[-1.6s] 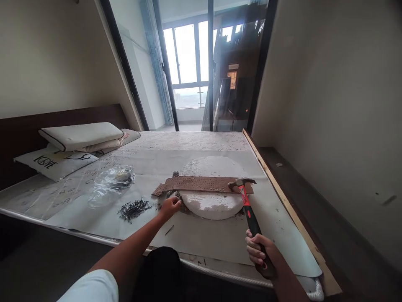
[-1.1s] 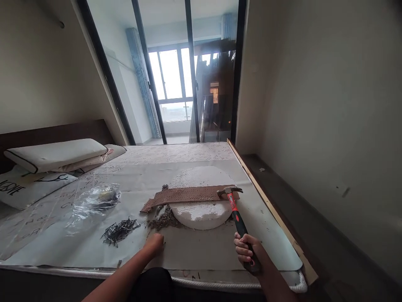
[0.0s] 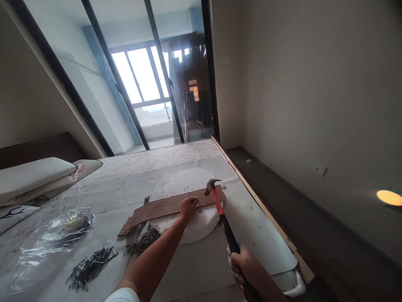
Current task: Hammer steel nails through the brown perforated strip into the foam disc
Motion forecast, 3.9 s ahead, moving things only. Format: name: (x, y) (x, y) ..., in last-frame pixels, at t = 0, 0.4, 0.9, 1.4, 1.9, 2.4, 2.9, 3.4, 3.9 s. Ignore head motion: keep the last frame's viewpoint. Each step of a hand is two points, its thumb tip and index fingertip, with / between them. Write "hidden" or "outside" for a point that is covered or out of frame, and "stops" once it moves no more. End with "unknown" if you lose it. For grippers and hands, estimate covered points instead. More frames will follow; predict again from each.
claw hammer with red and black handle: (227, 230) (214, 224) (215, 223) (213, 223) (210, 230) (211, 229) (217, 223) (215, 231) (217, 231)
left hand: (198, 200)/(200, 202) (198, 201)/(200, 204) (200, 203)/(201, 206) (199, 204)/(201, 210) (198, 205)/(201, 210) (199, 207)/(201, 213) (196, 206)/(199, 206) (185, 204)/(186, 206) (190, 211)/(194, 208)
right hand: (229, 259)/(228, 255) (224, 266)/(224, 263) (223, 264)/(224, 263) (223, 268)/(221, 267) (221, 272)/(221, 271) (222, 274)/(221, 273) (224, 271)/(224, 271) (223, 277)/(222, 276) (223, 277)/(224, 274)

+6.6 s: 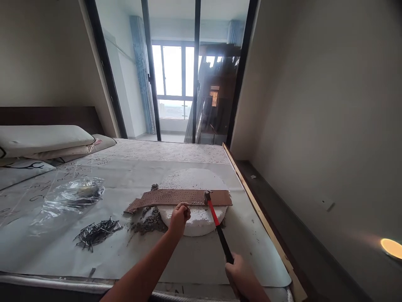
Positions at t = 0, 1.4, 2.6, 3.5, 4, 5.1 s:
claw hammer with red and black handle: (219, 229) (197, 256) stops
left hand: (187, 209)/(187, 207) (193, 234)/(199, 234) (187, 219)/(191, 213) (179, 213)/(184, 203) unknown
right hand: (226, 267)/(225, 266) (209, 240)/(211, 240) (196, 205)/(196, 206) unknown

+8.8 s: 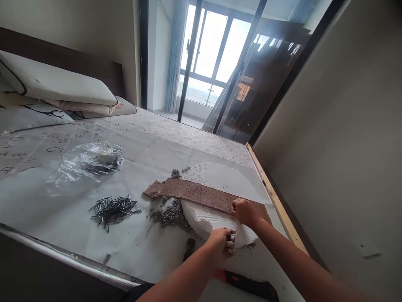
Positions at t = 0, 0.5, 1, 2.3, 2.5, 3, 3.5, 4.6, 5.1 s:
handful of steel nails: hidden (229, 239) (227, 232) (226, 235) (228, 235) (231, 239) (230, 243) (231, 238) (230, 230)
single steel nail: hidden (234, 226) (240, 209) hidden hidden hidden hidden hidden hidden
right hand: (236, 209)/(234, 211) (236, 219)/(233, 222) (241, 205)/(240, 210) (237, 197)/(235, 199) (231, 225)/(228, 228) (243, 209)/(241, 214) (240, 211)/(239, 215) (243, 214)/(239, 214) (245, 207)/(241, 207)

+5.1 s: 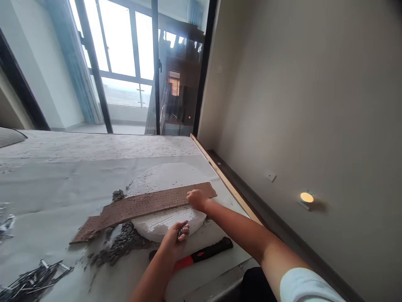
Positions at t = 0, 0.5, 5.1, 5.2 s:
handful of steel nails: (181, 232) (182, 223) (215, 272) (212, 272)
left hand: (186, 224)/(183, 222) (188, 218)/(188, 211) unknown
right hand: (193, 201)/(191, 203) (190, 193)/(192, 194) (210, 263)/(204, 259) (204, 266)/(198, 262)

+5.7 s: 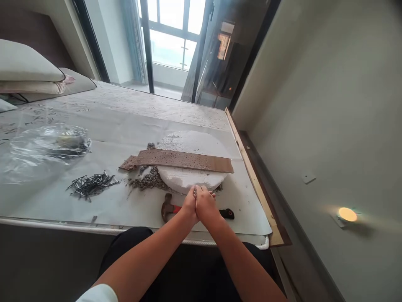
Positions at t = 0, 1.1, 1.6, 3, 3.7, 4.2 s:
single steel nail: hidden hidden hidden hidden (190, 174) (207, 166)
left hand: (197, 185)/(209, 190) (194, 181)/(192, 183) (194, 181)/(196, 183) (193, 184)/(194, 182) (187, 179)/(187, 175) (191, 178)/(192, 178)
right hand: (197, 197)/(191, 190) (191, 178)/(186, 181) (194, 185)/(187, 178) (206, 165)/(205, 167) (190, 170)/(188, 173) (209, 165)/(207, 167)

